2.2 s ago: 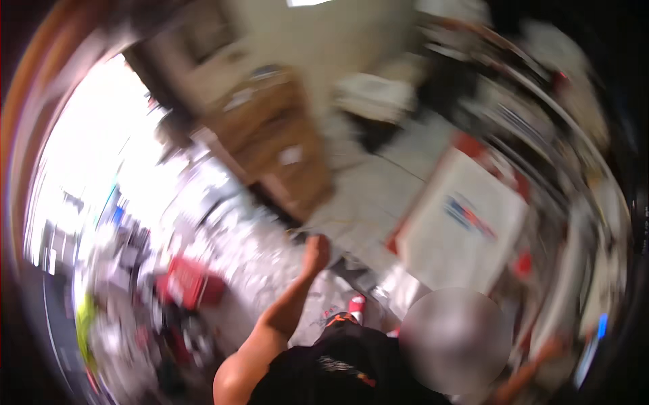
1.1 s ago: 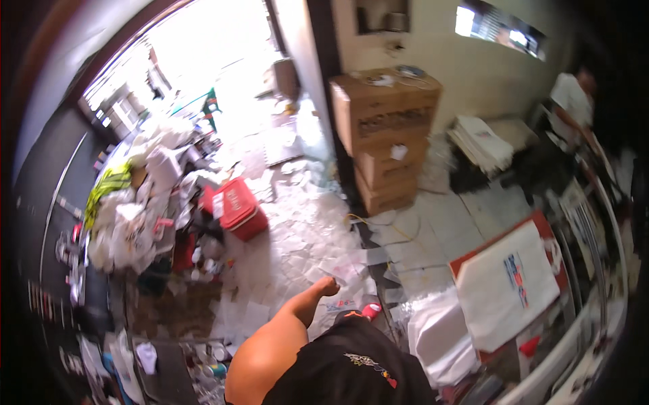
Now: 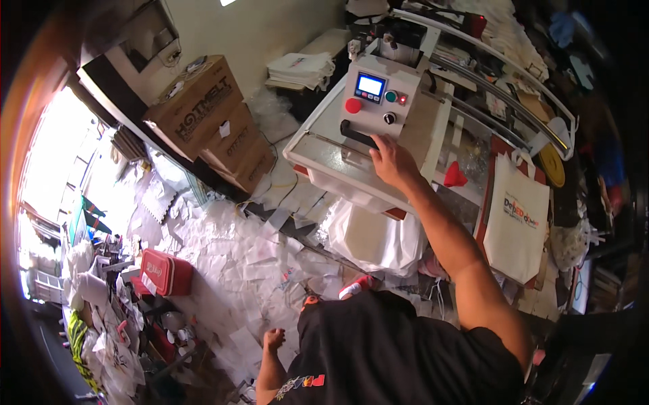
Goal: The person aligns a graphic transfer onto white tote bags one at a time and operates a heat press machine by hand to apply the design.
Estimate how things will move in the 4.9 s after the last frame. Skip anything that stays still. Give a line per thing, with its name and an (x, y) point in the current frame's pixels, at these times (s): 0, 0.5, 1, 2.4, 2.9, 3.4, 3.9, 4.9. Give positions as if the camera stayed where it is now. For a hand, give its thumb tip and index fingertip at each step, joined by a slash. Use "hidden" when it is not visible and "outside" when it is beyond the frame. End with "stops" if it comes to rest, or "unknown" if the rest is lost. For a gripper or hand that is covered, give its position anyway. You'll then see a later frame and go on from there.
white tote bag: (375, 233) (375, 233) (375, 233) (375, 233) (384, 227) (372, 244) (412, 258) (525, 230)
left hand: (280, 328)/(284, 331) (280, 337)/(284, 340) (319, 333)/(320, 335) (350, 355)/(347, 356) (341, 377)/(342, 380) (318, 336)/(314, 340) (363, 261)/(371, 271) (490, 253)/(478, 257)
right hand: (373, 152)/(374, 138) (463, 257)/(465, 256) (525, 255)/(524, 256) (462, 276)/(458, 278) (408, 231)/(418, 231) (414, 227)/(420, 225) (445, 254)/(440, 249) (549, 265)/(544, 262)

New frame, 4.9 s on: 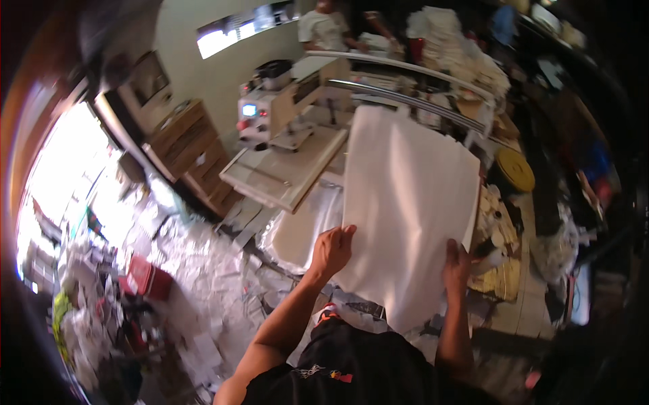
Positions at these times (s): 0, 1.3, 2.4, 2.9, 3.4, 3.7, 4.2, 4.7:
white tote bag: (408, 208) (433, 207) (334, 188) (403, 191) (459, 138) (427, 222) stops
left hand: (351, 228)/(346, 235) (395, 182)/(395, 176) (320, 228)/(318, 214) (344, 163)/(346, 159) (327, 47)/(316, 37) (392, 207)/(395, 201) (390, 205)/(388, 193) (393, 205)/(389, 196)
right hand: (450, 244)/(451, 245) (476, 213)/(476, 205) (357, 230)/(358, 206) (461, 179)/(458, 174) (573, 144)/(574, 140) (465, 229)/(464, 223) (462, 234)/(469, 229) (464, 236)/(472, 232)

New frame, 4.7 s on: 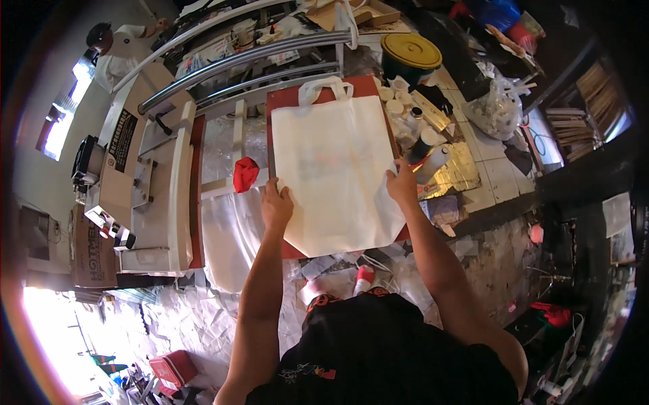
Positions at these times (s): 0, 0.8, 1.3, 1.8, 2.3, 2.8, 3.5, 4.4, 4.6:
white tote bag: (335, 174) (327, 173) (326, 171) (334, 168) (337, 170) (336, 177) (327, 230) stops
left hand: (286, 189)/(276, 180) (313, 177)/(307, 160) (327, 176)/(316, 156) (330, 175)/(319, 155) (328, 171)/(317, 152) (287, 222)/(273, 213) (266, 226)/(261, 222) (262, 361)/(263, 362) (275, 360)/(276, 360)
right hand: (389, 171)/(397, 162) (333, 174)/(335, 155) (347, 115)/(354, 102) (368, 142)/(374, 125) (398, 202)/(403, 180) (395, 202)/(401, 199) (421, 199)/(422, 198) (338, 237)/(347, 224) (348, 229)/(362, 219)

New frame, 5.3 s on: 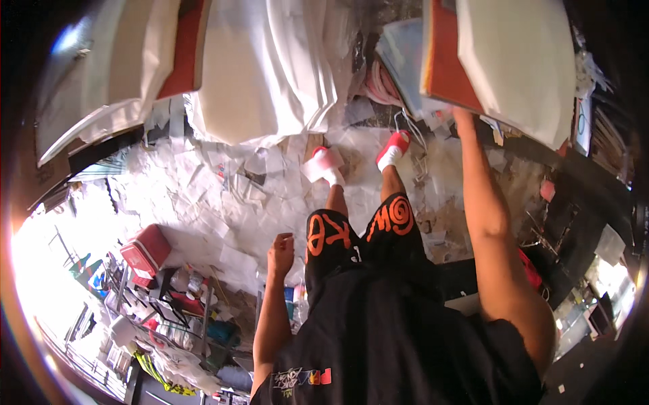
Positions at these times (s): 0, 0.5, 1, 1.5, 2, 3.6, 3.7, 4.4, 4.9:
translucent transfer film: (438, 111) (433, 218) (520, 199) (625, 160) hidden (517, 7) (518, 7) (526, 9) (526, 9)
left hand: (290, 239)/(289, 235) (404, 212)/(425, 193) (509, 198)/(505, 178) (619, 154)/(618, 130) unknown
right hand: (451, 87)/(455, 86) (478, 213)/(474, 197) (549, 181)/(551, 165) (625, 173)/(627, 157) unknown

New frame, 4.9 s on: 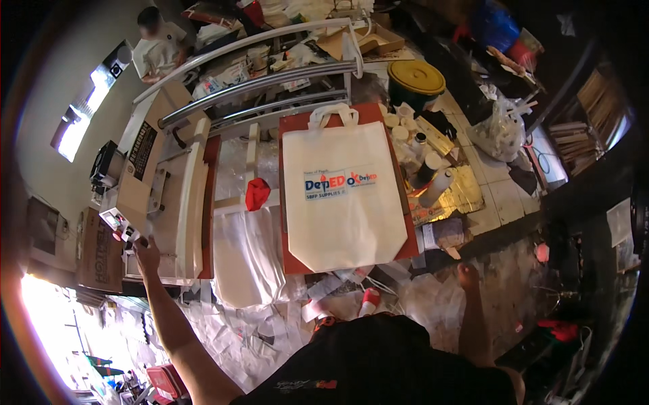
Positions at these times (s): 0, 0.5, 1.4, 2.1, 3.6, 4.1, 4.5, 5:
white sliding heat press head: (144, 197) (162, 202) (272, 202) (317, 176) (280, 226) stops
translucent transfer film: hidden hidden (176, 217) (176, 217) (176, 217) (286, 321) hidden hidden
white tote bag: (246, 258) (246, 258) (246, 258) (246, 258) (246, 258) (246, 258) (251, 272) (254, 268)
left hand: (149, 236)/(144, 240) (173, 240)/(164, 237) (289, 402)/(289, 404) (220, 349)/(223, 351) (181, 336)/(184, 336) (185, 327)/(188, 329) (194, 351)/(196, 353) (206, 384)/(207, 384)
right hand: (458, 266)/(462, 268) (442, 234)/(441, 231) (276, 236)/(278, 220) (321, 223)/(335, 221) (167, 263)/(165, 261) (300, 328)/(303, 324) (273, 276)/(282, 269) (275, 262)/(279, 259)

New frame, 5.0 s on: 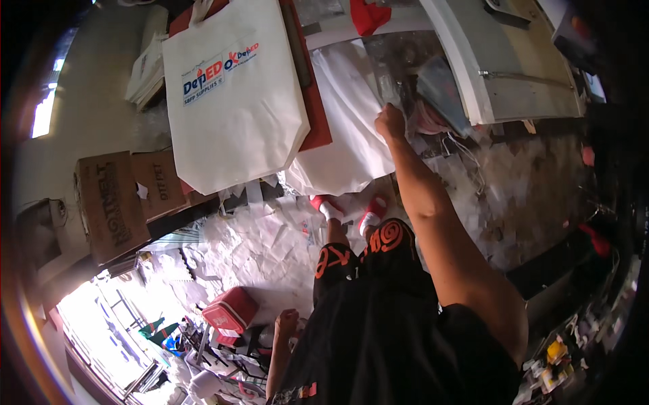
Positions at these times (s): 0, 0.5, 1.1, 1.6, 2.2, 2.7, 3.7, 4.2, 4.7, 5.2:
white tote bag: (350, 127) (382, 166) (256, 326) (227, 372) (271, 349) hidden (184, 94) (215, 85) (223, 88) (217, 89)
left hand: (296, 311)/(294, 311) (291, 256)/(294, 255) (249, 280)/(253, 269) (190, 343)/(197, 332) (194, 295)/(201, 284) unknown
right hand: (380, 114)/(384, 110) (423, 145)/(415, 136) (297, 331)/(278, 302) (242, 364)/(248, 338) (365, 262)/(371, 237) unknown

